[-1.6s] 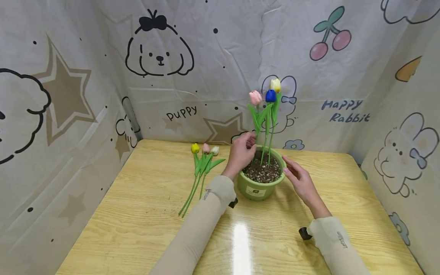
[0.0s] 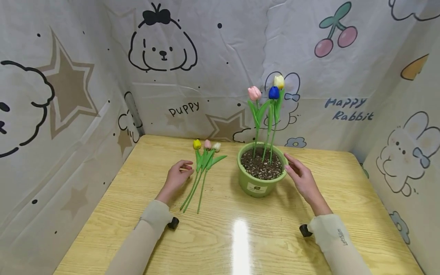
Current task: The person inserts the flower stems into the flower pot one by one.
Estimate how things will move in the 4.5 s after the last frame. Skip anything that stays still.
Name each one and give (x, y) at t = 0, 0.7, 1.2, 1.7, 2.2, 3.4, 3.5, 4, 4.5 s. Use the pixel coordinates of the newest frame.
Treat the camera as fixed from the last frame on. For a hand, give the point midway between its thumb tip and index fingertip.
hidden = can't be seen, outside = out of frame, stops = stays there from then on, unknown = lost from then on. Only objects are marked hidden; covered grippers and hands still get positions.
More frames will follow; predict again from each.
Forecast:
yellow tulip: (197, 171) (197, 171) (196, 172) (195, 173) (194, 173) (199, 150) (201, 144) (218, 130) (232, 121)
left hand: (194, 165) (195, 174) (194, 177) (191, 180) (192, 181) (198, 158) (200, 155) (219, 142) (234, 132)

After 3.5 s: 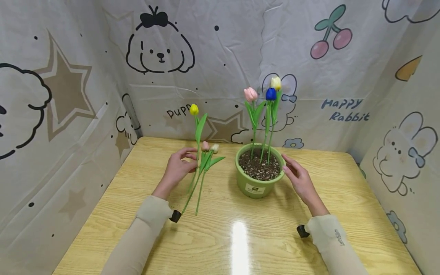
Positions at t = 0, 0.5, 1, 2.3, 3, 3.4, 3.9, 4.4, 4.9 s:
yellow tulip: (199, 145) (216, 132) (229, 122) (243, 120) (243, 125) (246, 127) (246, 129) (249, 128) (250, 129)
left hand: (198, 156) (217, 143) (231, 133) (245, 131) (245, 135) (247, 139) (247, 143) (248, 144) (247, 146)

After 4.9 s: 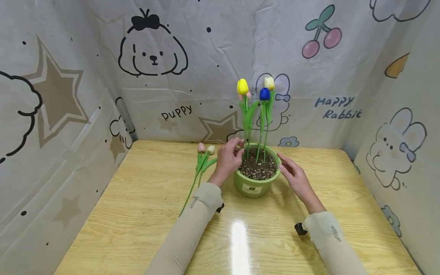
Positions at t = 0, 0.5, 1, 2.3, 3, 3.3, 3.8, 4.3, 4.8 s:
pink tulip with smooth bloom: (197, 176) (197, 176) (197, 176) (197, 176) (197, 176) (196, 177) (193, 177) (189, 178) (187, 176)
left hand: (243, 147) (242, 147) (241, 144) (197, 163) (195, 181) (193, 181) (193, 181) (190, 183) (187, 177)

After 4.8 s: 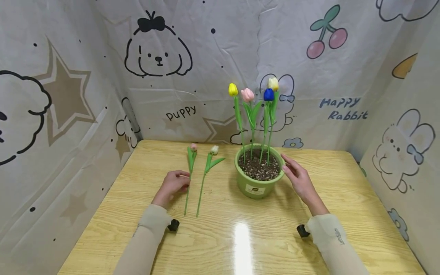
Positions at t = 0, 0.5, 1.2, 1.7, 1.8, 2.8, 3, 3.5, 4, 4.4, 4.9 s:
pink tulip with smooth bloom: (190, 175) (190, 166) (195, 150) (206, 138) (210, 135) (240, 123) (241, 124) (246, 126) (249, 127) (249, 129) (252, 132)
left hand: (191, 177) (191, 171) (196, 158) (208, 148) (212, 146) (239, 134) (242, 134) (246, 137) (247, 139) (247, 140) (250, 144)

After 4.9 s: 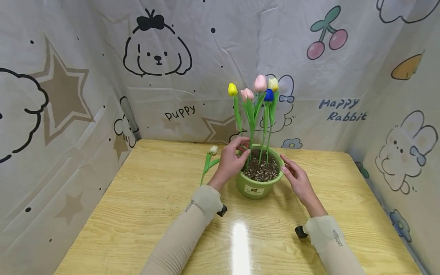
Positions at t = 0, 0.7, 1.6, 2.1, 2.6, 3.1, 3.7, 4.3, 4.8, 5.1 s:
pink tulip with smooth bloom: (252, 132) (250, 135) (251, 139) (251, 141) (247, 138) (246, 138) (241, 137) stops
left hand: (249, 144) (247, 148) (246, 154) (245, 156) (244, 154) (245, 152) (241, 151) (226, 150) (207, 160) (203, 168)

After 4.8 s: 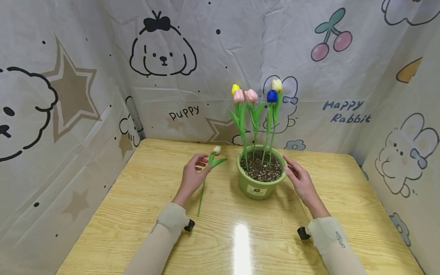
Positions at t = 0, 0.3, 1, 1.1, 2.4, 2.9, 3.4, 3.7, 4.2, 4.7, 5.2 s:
white tulip: (206, 176) (206, 176) (209, 175) (209, 176) (212, 181) (204, 171) (198, 150) (205, 141) (226, 127) (253, 127) (269, 134)
left hand: (211, 160) (206, 167) (206, 178) (206, 179) (206, 187) (199, 175) (195, 158) (199, 150) (221, 138) (248, 137) (261, 142)

